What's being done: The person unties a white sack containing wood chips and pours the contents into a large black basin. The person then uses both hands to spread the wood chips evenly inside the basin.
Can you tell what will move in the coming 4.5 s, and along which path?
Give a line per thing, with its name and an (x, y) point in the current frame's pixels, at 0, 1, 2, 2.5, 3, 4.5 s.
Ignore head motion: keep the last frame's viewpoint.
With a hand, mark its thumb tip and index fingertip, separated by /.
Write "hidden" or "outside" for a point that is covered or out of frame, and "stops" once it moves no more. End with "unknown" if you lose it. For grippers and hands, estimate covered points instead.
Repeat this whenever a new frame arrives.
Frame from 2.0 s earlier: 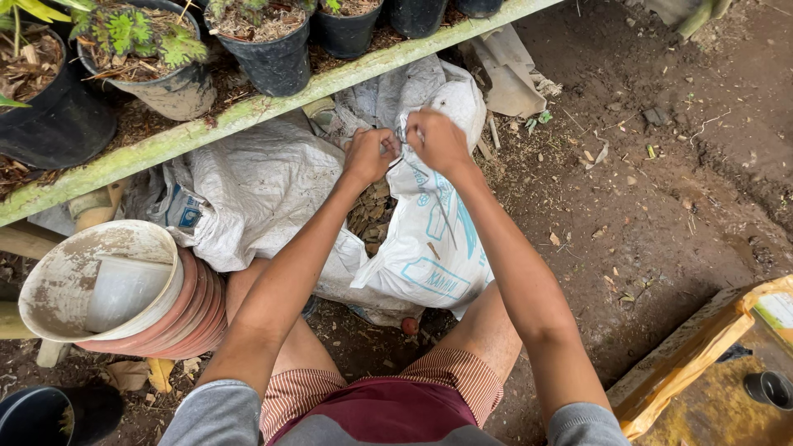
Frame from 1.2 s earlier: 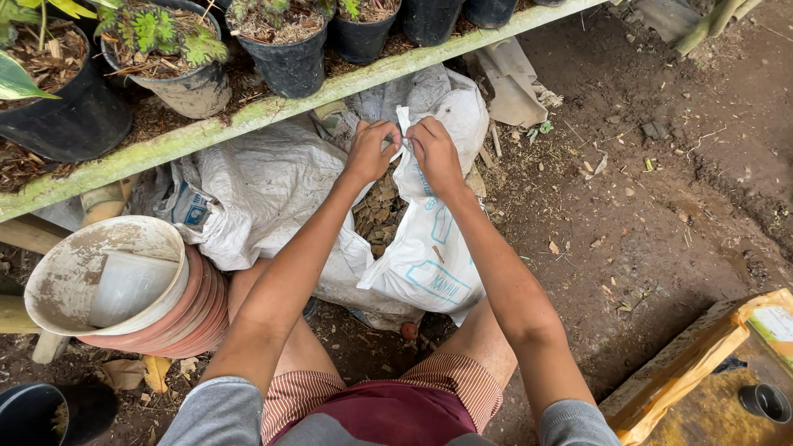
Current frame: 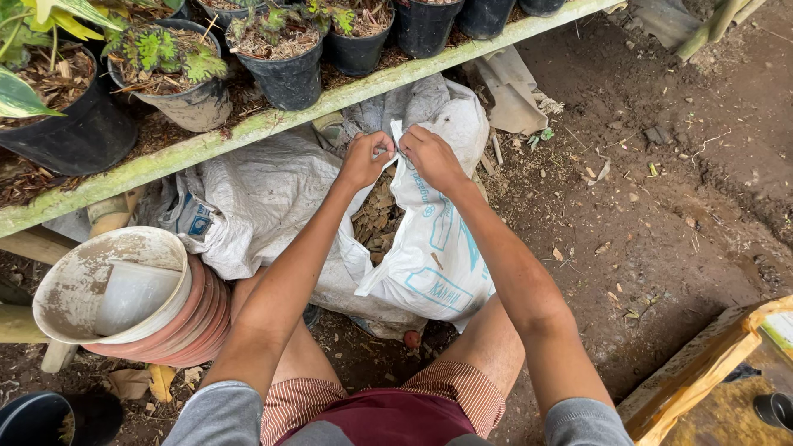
thin tie string: (398, 151) (397, 137) (389, 151) (390, 147) (382, 142) (373, 139)

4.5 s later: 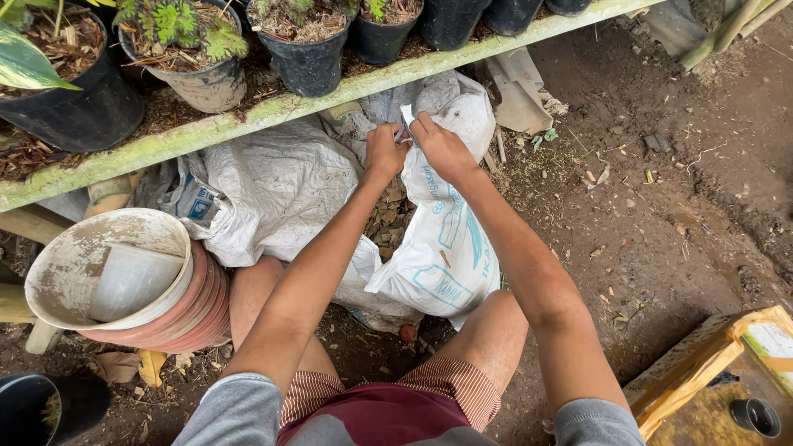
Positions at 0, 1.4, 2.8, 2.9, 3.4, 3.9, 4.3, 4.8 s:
white sack with blue shark print: (434, 248) (432, 249) (427, 239) (432, 230) (421, 233) (437, 234) (441, 235) (448, 243)
thin tie string: (408, 138) (406, 140) hidden hidden (607, 276) stops
brown wood chips: (389, 219) (389, 219) (389, 219) (389, 219) (389, 219) (389, 219) (419, 233) (414, 204)
left hand: (407, 142)/(402, 136) (404, 143)/(403, 137) (379, 163)/(362, 158) (372, 168)/(356, 165) (369, 164)/(367, 175) (366, 177)/(370, 179) (364, 191)/(352, 201) (404, 237)/(376, 256)
right hand: (426, 143)/(417, 132) (425, 149)/(420, 146) (430, 165)/(437, 163) (448, 149)/(449, 153) (545, 184)/(550, 188) (436, 216)/(443, 220) (513, 263)/(507, 273) (643, 424)/(632, 397)

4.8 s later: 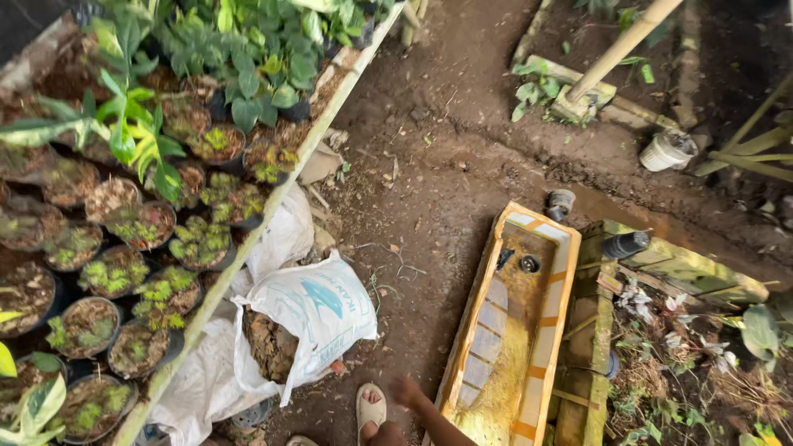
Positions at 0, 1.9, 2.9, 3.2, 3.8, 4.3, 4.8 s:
right hand: (383, 401)/(383, 388) (440, 412)/(433, 438) (444, 410)/(437, 436) (445, 411)/(438, 440) (427, 419)/(420, 439) (430, 419)/(427, 439) (445, 362)/(446, 381)

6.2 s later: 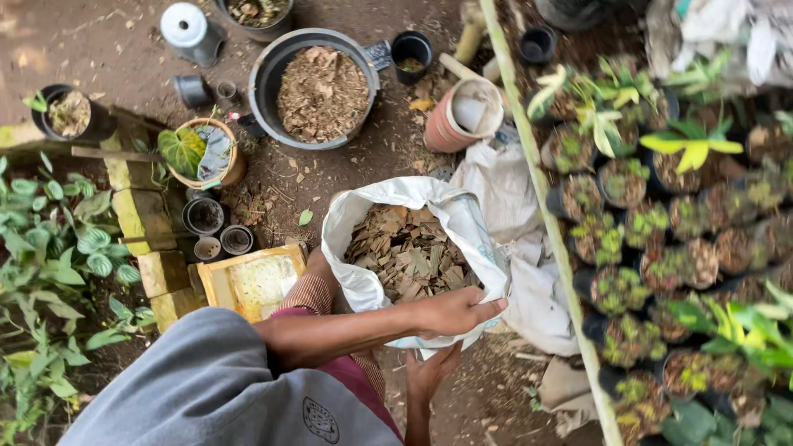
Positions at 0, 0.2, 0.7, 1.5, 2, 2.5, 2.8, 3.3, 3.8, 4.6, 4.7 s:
white sack with blue shark print: (415, 258) (410, 240) (389, 172) (380, 167) (385, 163) (394, 175) (397, 176) (388, 170) (398, 168) (416, 154) (411, 160)
brown wood chips: (409, 251) (392, 220) (362, 116) (375, 124) (377, 122) (389, 131) (368, 115) (285, 59) (275, 59) (273, 48) (278, 58)
left hand: (505, 302)/(478, 323) (475, 231)/(469, 248) (398, 92)/(389, 121) (384, 120)/(379, 135) (334, 156)/(310, 152) (323, 177)/(327, 180) (329, 176)/(335, 184) (311, 166)/(334, 168) (305, 162)/(328, 160) (298, 132)/(318, 143) (304, 138)/(322, 151)
right hand: (409, 349)/(462, 337) (413, 297)/(451, 279) (413, 55)/(406, 58) (410, 100)/(410, 108) (402, 92)/(395, 104) (396, 115)/(390, 126) (393, 117)/(391, 129) (386, 83)/(402, 101) (379, 68)/(398, 80) (381, 51)/(396, 61) (383, 51)/(397, 62)

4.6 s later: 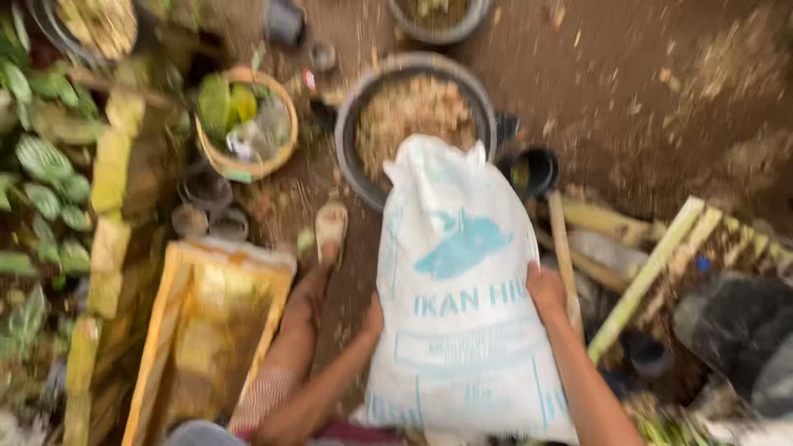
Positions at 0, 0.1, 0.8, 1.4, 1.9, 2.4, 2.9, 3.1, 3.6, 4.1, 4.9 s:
white sack with blue shark print: (461, 287) (453, 286) (451, 291) (453, 278) (465, 286) (431, 255) (430, 241) stops
brown wood chips: (415, 114) (413, 126) (426, 127) (425, 130) (442, 122) (437, 132) (439, 158) (437, 156) (436, 157) (444, 157) (442, 153)
left hand: (384, 282)/(393, 286) (385, 287)/(389, 293) (373, 292)/(386, 301) (372, 290)/(379, 304) (369, 290)/(377, 297) (382, 275)/(375, 271) (392, 242)/(375, 222) (390, 230)/(381, 227) (384, 231)/(378, 240) (381, 257)/(370, 254) (368, 240)/(363, 241)
right hand: (525, 262)/(528, 273) (526, 261)/(528, 271) (515, 255)/(516, 263) (524, 263)/(524, 273) (525, 265)/(524, 273) (480, 256)/(477, 261) (482, 238)/(480, 239) (471, 223)/(479, 219) (474, 219)/(474, 220) (475, 238)/(473, 244) (478, 238)/(477, 242)

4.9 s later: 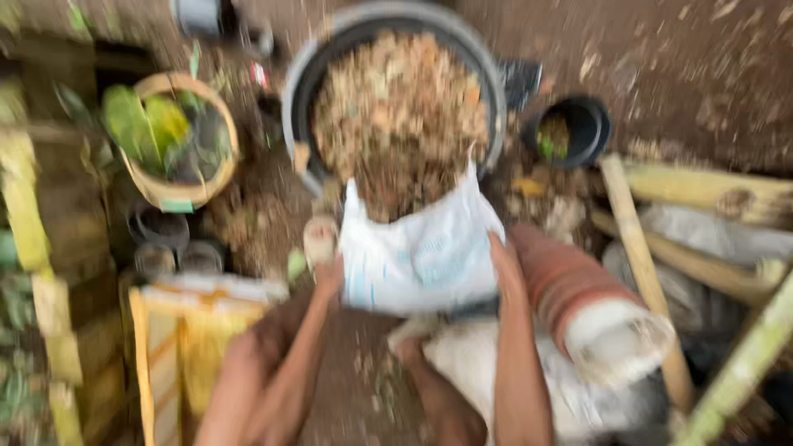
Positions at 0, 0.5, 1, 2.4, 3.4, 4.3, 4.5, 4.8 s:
white sack with blue shark print: (418, 254) (409, 269) (401, 261) (396, 281) (476, 358) (521, 353) stops
brown wood chips: (399, 121) (398, 135) (396, 137) (326, 148) (465, 192) (406, 94) (402, 101) (402, 84)
left hand: (337, 259)/(335, 260) (334, 270)/(336, 270) (340, 208)/(330, 208) (287, 275)/(293, 273) outside/(597, 441) (377, 140)/(368, 116) (364, 128)/(357, 101) (341, 174)/(333, 138)
right hand: (487, 234)/(491, 239) (486, 250)/(481, 262) (477, 262)/(472, 262) (448, 299)/(444, 306) outside (414, 147)/(448, 128) (373, 134)/(393, 111) (393, 172)/(415, 140)

